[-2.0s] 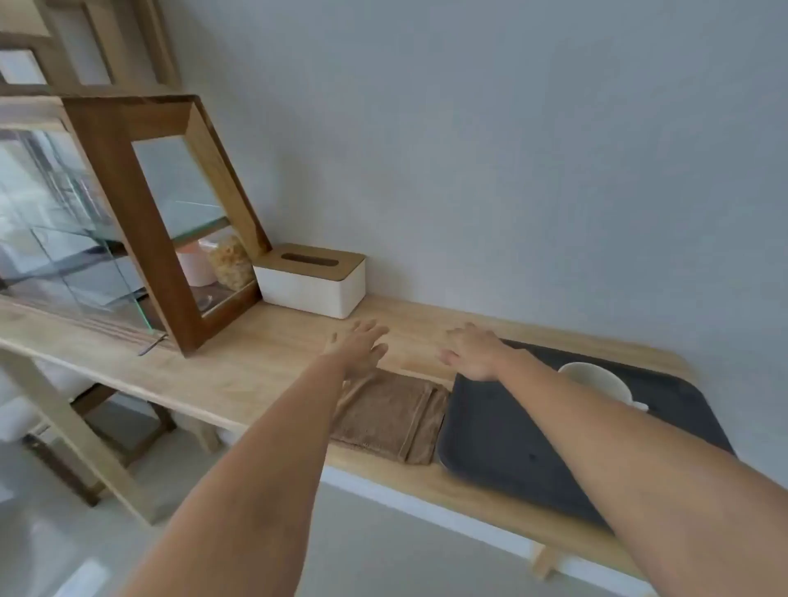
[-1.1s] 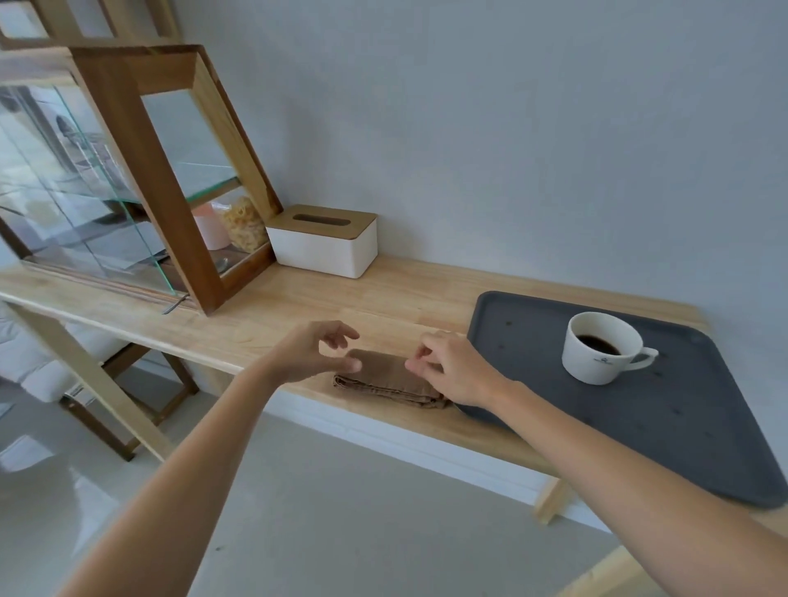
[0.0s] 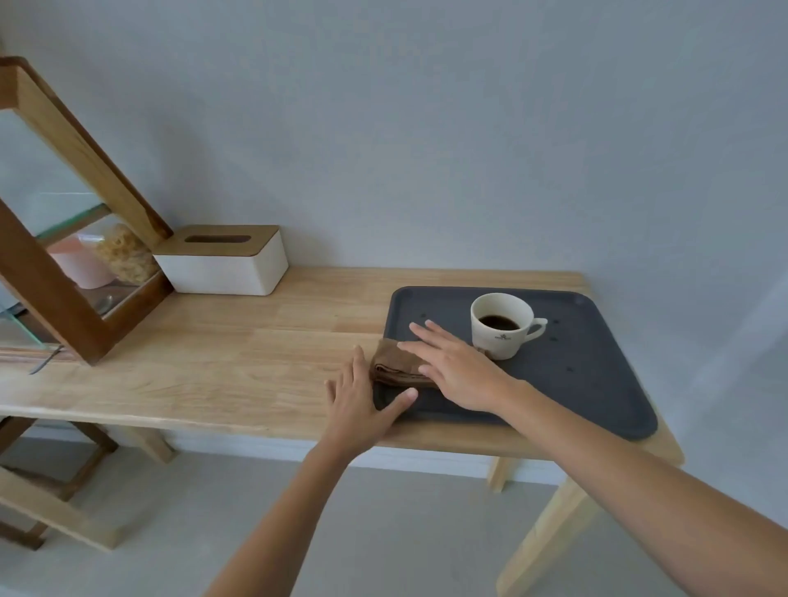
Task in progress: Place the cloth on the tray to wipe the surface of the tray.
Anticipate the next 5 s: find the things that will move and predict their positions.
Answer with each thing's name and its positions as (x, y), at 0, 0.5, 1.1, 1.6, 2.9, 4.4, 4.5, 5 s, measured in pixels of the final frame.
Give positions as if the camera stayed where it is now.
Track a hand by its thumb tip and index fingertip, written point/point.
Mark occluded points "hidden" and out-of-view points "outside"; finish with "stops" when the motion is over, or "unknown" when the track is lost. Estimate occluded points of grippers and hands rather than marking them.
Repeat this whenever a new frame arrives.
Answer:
brown cloth: (412, 367) (408, 334) (413, 326) (491, 393) (544, 398) stops
white coffee cup: (500, 326) (500, 326) (500, 326) (500, 326) (500, 326) (417, 295) stops
left hand: (414, 389)/(359, 347) (415, 394)/(363, 350) (429, 411)/(366, 352) (430, 410)/(370, 353) (442, 367)/(388, 325) (415, 298)/(394, 288) (420, 321)/(389, 297) (470, 393)/(449, 354)
right hand: (422, 364)/(402, 340) (404, 334)/(396, 312) (402, 326)/(401, 304) (503, 392)/(468, 374) (563, 340)/(548, 318) (441, 287)/(443, 264) (457, 297)/(455, 273) (535, 391)/(511, 363)

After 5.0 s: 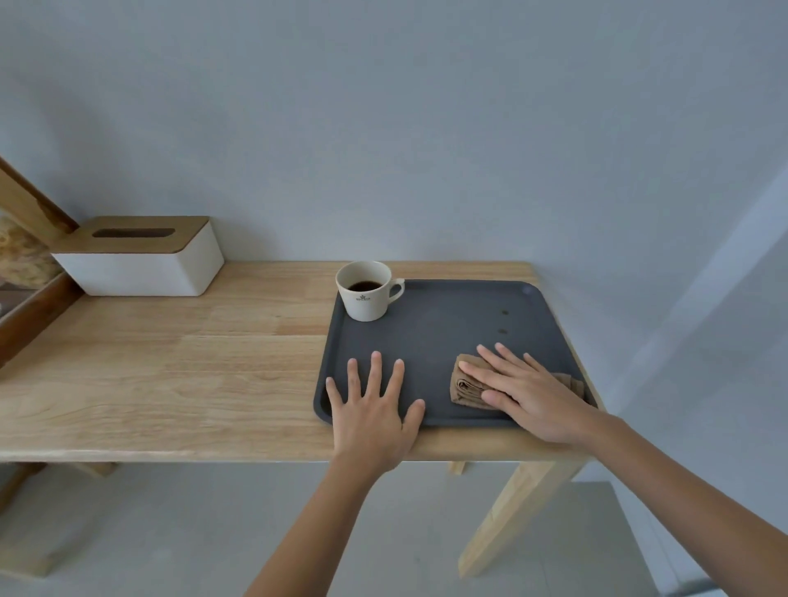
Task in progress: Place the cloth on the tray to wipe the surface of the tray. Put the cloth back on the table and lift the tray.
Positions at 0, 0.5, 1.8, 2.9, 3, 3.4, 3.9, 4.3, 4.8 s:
brown cloth: (499, 388) (438, 305) (502, 379) (505, 381) (504, 380) (509, 389) (523, 352) (332, 311) (266, 393)
left hand: (420, 397)/(399, 355) (416, 398)/(400, 354) (416, 402)/(402, 362) (415, 400)/(404, 362) (414, 398)/(404, 361) (443, 365)/(434, 341) (482, 331)/(467, 338) (287, 253)/(298, 269) (237, 342)/(222, 316)
right hand: (486, 391)/(462, 362) (420, 302)/(411, 283) (499, 385)/(482, 351) (500, 395)/(483, 360) (487, 392)/(481, 355) (487, 367)/(497, 362) (545, 323)/(562, 301) (392, 281)/(392, 279) (290, 345)/(300, 325)

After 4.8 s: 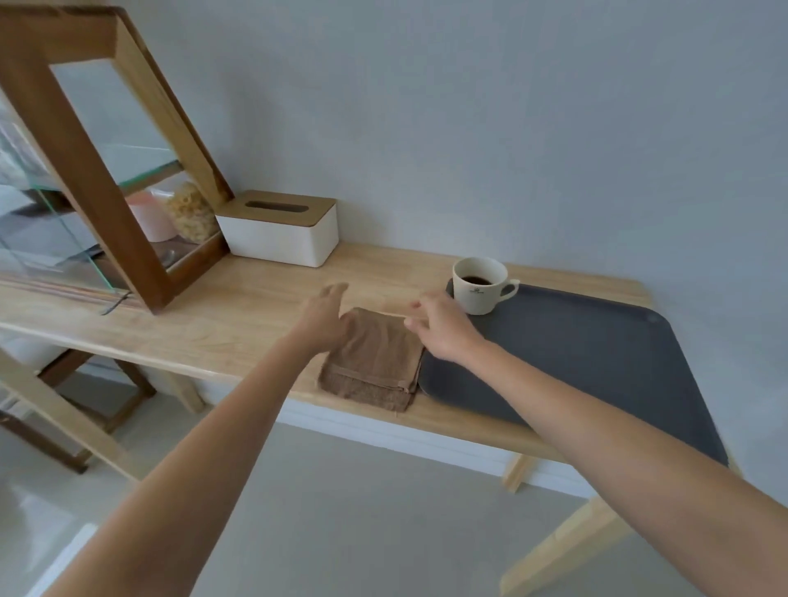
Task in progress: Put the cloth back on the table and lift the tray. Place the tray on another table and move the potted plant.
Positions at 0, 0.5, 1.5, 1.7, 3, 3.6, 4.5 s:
white coffee cup: (479, 286) (477, 285) (552, 322) (566, 331) outside stops
dark gray tray: (566, 367) (566, 367) (566, 367) (566, 367) (610, 390) outside hidden
left hand: (357, 309)/(344, 285) (427, 275)/(414, 258) (544, 317)/(554, 301) (563, 331)/(571, 310) (492, 328)/(497, 304) outside outside
right hand: (405, 319)/(412, 303) (508, 274)/(506, 266) (603, 314)/(579, 305) (617, 320)/(591, 311) (775, 429)/(761, 412) outside unknown

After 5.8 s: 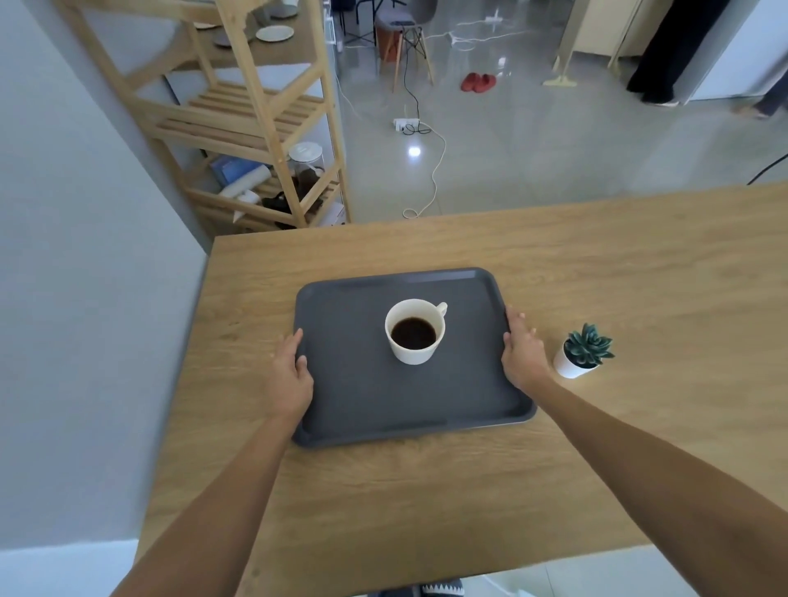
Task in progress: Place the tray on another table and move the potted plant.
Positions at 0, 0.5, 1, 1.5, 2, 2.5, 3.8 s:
small potted succulent: (581, 352) (581, 352) (581, 352) (581, 352) (581, 352) (581, 352) (326, 223)
left hand: (299, 358)/(298, 330) (358, 347)/(349, 327) (387, 337)/(393, 313) (370, 333)/(362, 310) (338, 384)/(308, 361) (358, 379)/(334, 354) (299, 213)/(319, 211)
right hand: (511, 337)/(511, 308) (474, 313)/(463, 297) (464, 328)/(447, 313) (474, 333)/(467, 311) (494, 354)/(498, 326) (496, 353)/(494, 325) (349, 210)/(337, 221)

